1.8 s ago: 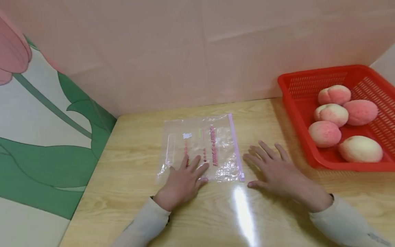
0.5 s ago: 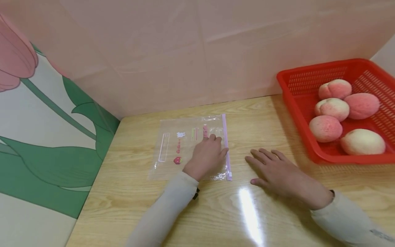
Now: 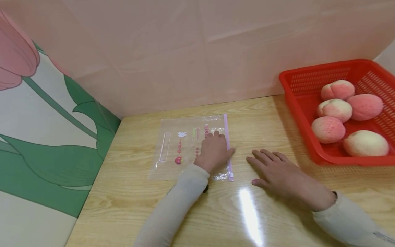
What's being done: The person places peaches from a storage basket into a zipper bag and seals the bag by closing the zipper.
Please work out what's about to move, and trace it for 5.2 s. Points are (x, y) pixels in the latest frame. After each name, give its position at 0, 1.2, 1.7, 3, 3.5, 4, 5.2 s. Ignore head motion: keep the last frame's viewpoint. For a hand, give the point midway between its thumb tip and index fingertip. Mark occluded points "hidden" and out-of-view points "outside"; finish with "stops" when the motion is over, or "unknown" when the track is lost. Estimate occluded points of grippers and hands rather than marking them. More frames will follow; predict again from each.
left hand: (235, 145) (231, 144) (228, 145) (228, 139) (226, 132) (222, 130) (229, 141)

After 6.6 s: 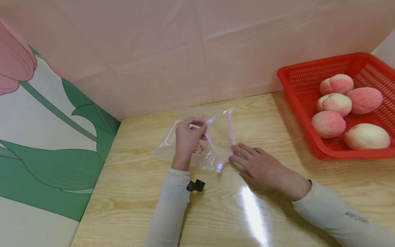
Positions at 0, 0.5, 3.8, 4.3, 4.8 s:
right hand: (242, 166) (250, 160) unknown

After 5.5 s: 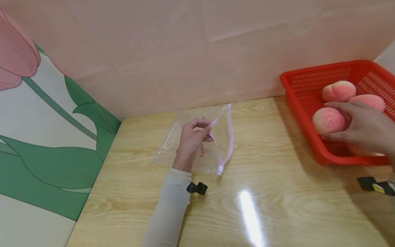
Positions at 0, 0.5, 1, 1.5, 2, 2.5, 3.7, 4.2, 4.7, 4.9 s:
pink peach: (330, 121) (328, 119) (328, 115) (326, 113) (325, 112) (323, 113) (240, 139) (234, 143) (237, 143) (238, 143)
right hand: (327, 120) (326, 118) (326, 111) (327, 109) (325, 109) (326, 110) (246, 139) (239, 142) (243, 143) (245, 142)

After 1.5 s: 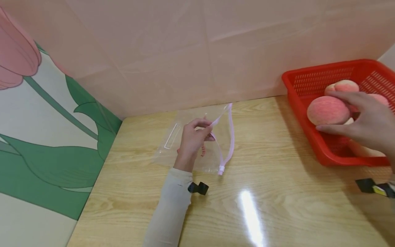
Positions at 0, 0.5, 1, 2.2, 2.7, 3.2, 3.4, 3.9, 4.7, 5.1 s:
clear zipper bag with pink zipper: (197, 139) (197, 139) (197, 139) (198, 141) (200, 144) (202, 143) (201, 141) (203, 143) stops
pink peach: (328, 113) (327, 112) (326, 113) (241, 139) (235, 143) (238, 143) (239, 143) (240, 145) (235, 141) (221, 147)
right hand: (329, 108) (328, 109) (328, 110) (247, 139) (241, 142) (244, 143) (246, 142) (246, 144) (242, 141) (238, 139)

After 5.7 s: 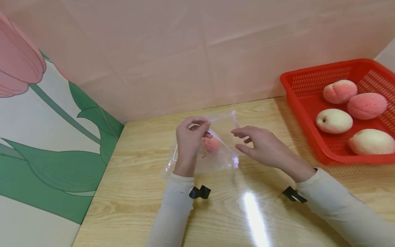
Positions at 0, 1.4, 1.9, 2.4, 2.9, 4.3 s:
large pale yellow peach: (372, 143) (372, 143) (357, 139) (346, 137) (343, 115) (334, 113)

